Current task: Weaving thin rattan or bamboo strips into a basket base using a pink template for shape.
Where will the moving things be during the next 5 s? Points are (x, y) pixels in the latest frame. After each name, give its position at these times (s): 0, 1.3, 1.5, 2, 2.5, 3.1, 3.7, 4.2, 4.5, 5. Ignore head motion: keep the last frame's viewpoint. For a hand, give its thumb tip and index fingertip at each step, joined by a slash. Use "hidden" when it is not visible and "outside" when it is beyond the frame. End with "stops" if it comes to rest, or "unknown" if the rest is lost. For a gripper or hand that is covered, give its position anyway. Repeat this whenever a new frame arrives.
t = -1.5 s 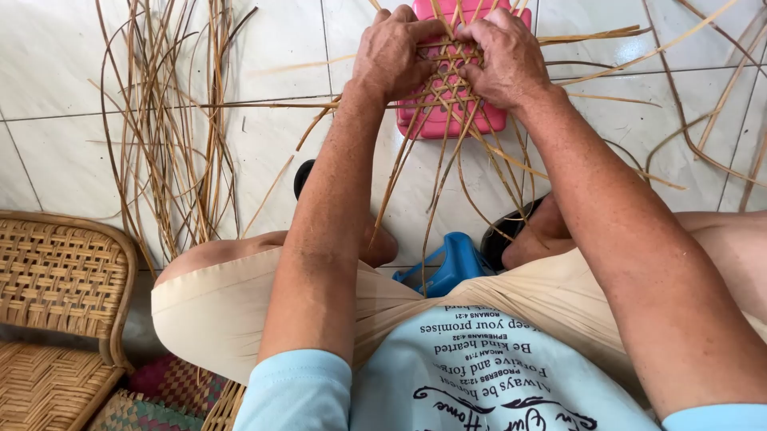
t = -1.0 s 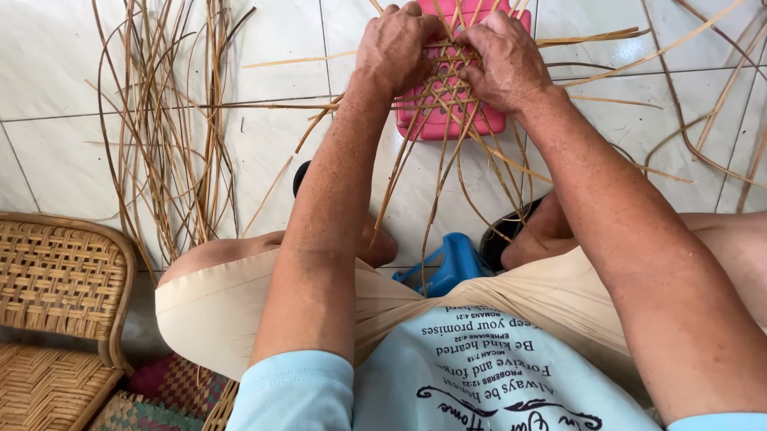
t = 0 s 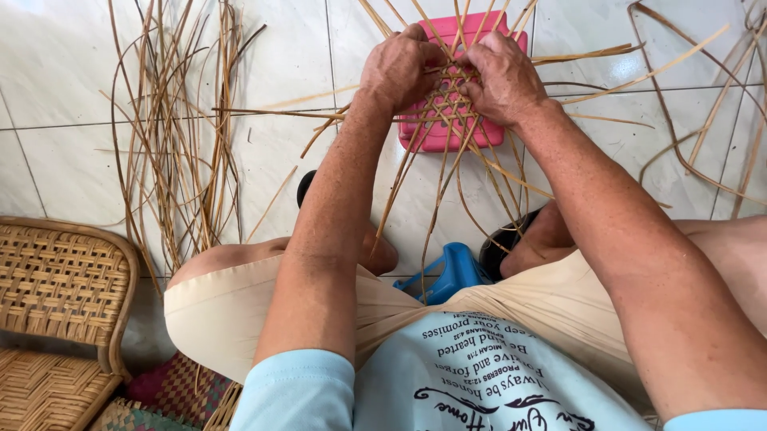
left hand: (441, 76)/(444, 62) (439, 62)/(443, 62) (435, 62)/(442, 61) (419, 69)/(405, 68) (409, 69)/(407, 58) (434, 54)/(421, 30) (430, 87)/(409, 78) outside (425, 27)/(431, 41) (465, 24)/outside
right hand: (463, 88)/(463, 64) (463, 97)/(439, 64) (463, 107)/(444, 61) (470, 109)/(442, 59) (465, 116)/(442, 61) (457, 122)/(442, 64) (451, 116)/(442, 59) (455, 116)/(439, 58) (459, 110)/(443, 61) (462, 112)/(441, 69)

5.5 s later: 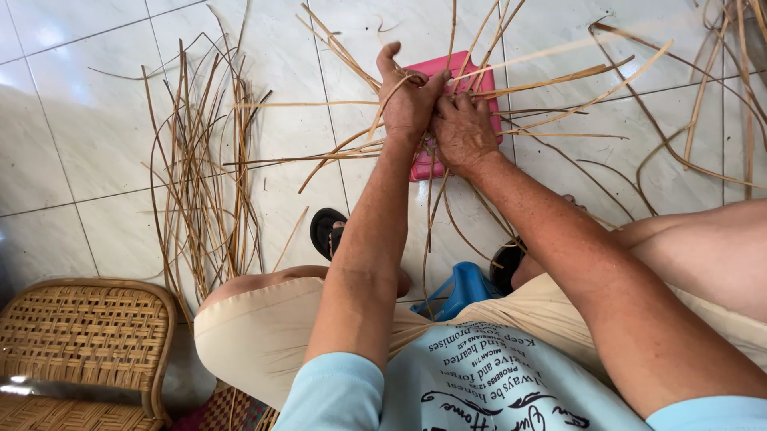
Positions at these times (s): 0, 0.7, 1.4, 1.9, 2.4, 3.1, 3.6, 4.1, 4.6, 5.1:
woven rattan basket base: (431, 129) (427, 128) (427, 126) (430, 127) (430, 128) (426, 128) (427, 126) (429, 129) (446, 118) (432, 121)
left hand: (447, 73)/(402, 48) (403, 84)/(380, 57) (403, 74)/(429, 69) (437, 65)/(423, 63) (438, 92)/(433, 56) (426, 81)/(428, 51) (432, 77)/(426, 75) (440, 91)/(421, 50) (433, 136)/(426, 97) (430, 137)/(412, 100)
right hand: (434, 146)/(430, 116) (440, 135)/(419, 99) (439, 148)/(421, 102) (443, 136)/(426, 116) (436, 142)/(425, 113) (442, 135)/(419, 98) (446, 137)/(422, 103) (442, 140)/(424, 105) (480, 88)/(464, 72) (452, 122)/(430, 85)

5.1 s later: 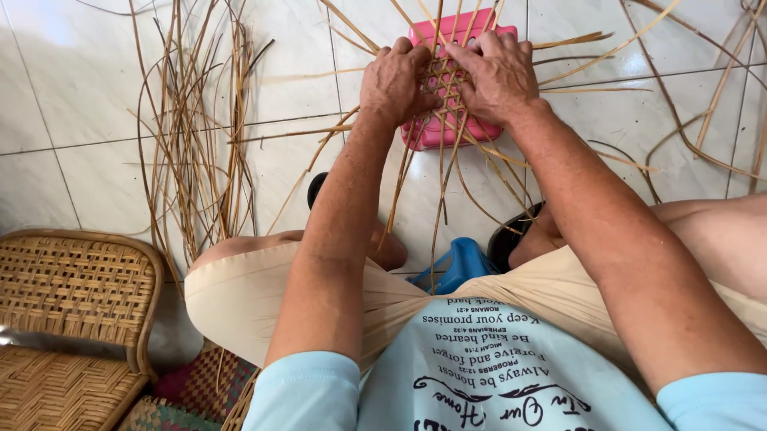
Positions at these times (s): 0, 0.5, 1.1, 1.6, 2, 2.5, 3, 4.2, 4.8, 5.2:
left hand: (441, 103)/(426, 61) (442, 101)/(428, 63) (417, 59)/(415, 52) (383, 24)/outside (440, 98)/(425, 55) (440, 98)/(427, 57) (440, 98)/(430, 57) (452, 129)/(445, 89) (439, 64)/(446, 47) (455, 46)/(452, 41)
right hand: (467, 89)/(447, 45) (449, 87)/(441, 54) (454, 110)/(446, 57) (456, 110)/(451, 56) (474, 70)/(480, 31) (461, 96)/(455, 45) (457, 97)/(455, 52) (457, 98)/(461, 78) (446, 111)/(445, 60) (446, 113)/(449, 69)

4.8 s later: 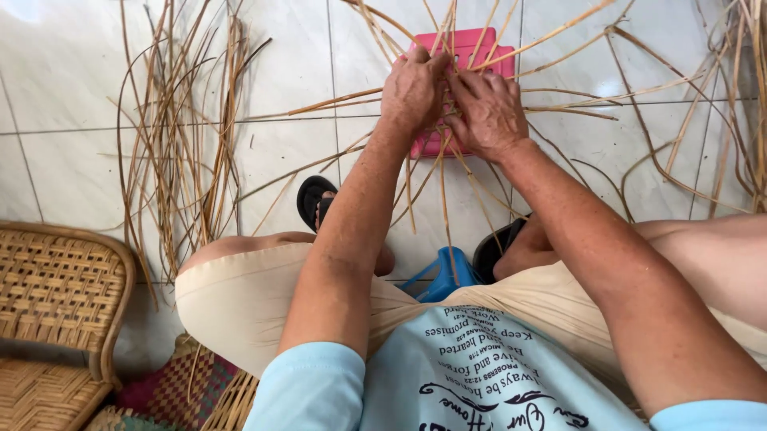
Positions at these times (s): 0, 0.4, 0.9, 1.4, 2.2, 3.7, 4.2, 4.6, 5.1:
woven rattan basket base: (445, 105) (445, 108) (461, 107) (449, 97) (465, 83) (454, 94) (441, 97) (443, 102) (441, 96)
single thin rattan strip: hidden hidden hidden hidden (185, 170) (7, 55) (158, 147) (270, 112) (405, 70)
left hand: (441, 77)/(448, 60) (457, 60)/(454, 56) (474, 42)/(482, 27) (168, 98)/(155, 85) (202, 181)/(205, 176) (43, 66)/(50, 65) (152, 117)/(152, 112) unknown
right hand: (445, 122)/(448, 73) (445, 124)/(450, 82) (461, 127)/(460, 91) (459, 121)/(458, 82) (473, 109)/(476, 77) (459, 116)/(462, 78) (455, 116)/(457, 92) (449, 121)/(455, 82) (454, 119)/(453, 84)

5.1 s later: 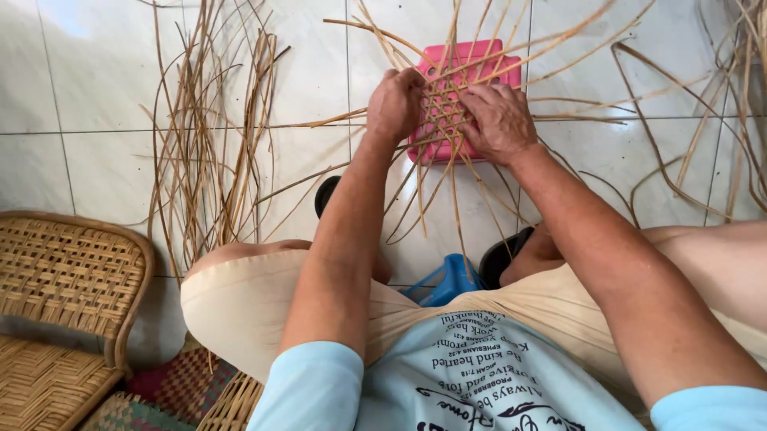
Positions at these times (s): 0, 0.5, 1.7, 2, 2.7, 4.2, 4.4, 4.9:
woven rattan basket base: (447, 105) (455, 105) (448, 114) (447, 114) (448, 118) (453, 166) (455, 186) (448, 201)
single thin rattan strip: (413, 81) (421, 95) (418, 104) (427, 108) (433, 113) (435, 159) (443, 173) (438, 182)
left hand: (414, 87)/(422, 89) (429, 92)/(432, 91) (439, 82)/(439, 84) (437, 78)/(438, 86) (448, 67)/(447, 70) (453, 139)/(450, 124) (454, 150)/(452, 137) (436, 165)/(440, 168)
right hand: (459, 127)/(459, 94) (463, 122)/(458, 90) (463, 131)/(457, 100) (466, 121)/(453, 90) (458, 126)/(455, 101) (454, 186)/(460, 142) (458, 206)/(463, 156) (455, 221)/(461, 179)

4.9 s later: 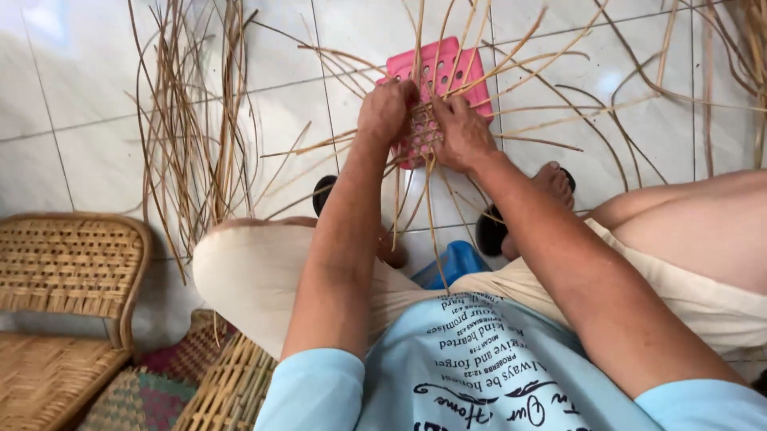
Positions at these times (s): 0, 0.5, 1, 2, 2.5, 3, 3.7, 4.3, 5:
left hand: (406, 94)/(412, 98) (414, 90)/(413, 88) (417, 89)/(420, 87) (411, 89)/(418, 96) (404, 99)/(413, 102) (403, 98)/(409, 97) (412, 97)/(415, 90) (411, 98)/(414, 91) (397, 85)/(397, 78)
right hand: (431, 142)/(430, 97) (420, 140)/(426, 85) (424, 131)/(429, 86) (430, 141)/(431, 104) (428, 140)/(432, 95) (426, 100)/(425, 68) (427, 76)/(426, 75) (427, 73)/(436, 72) (430, 83)/(434, 83)

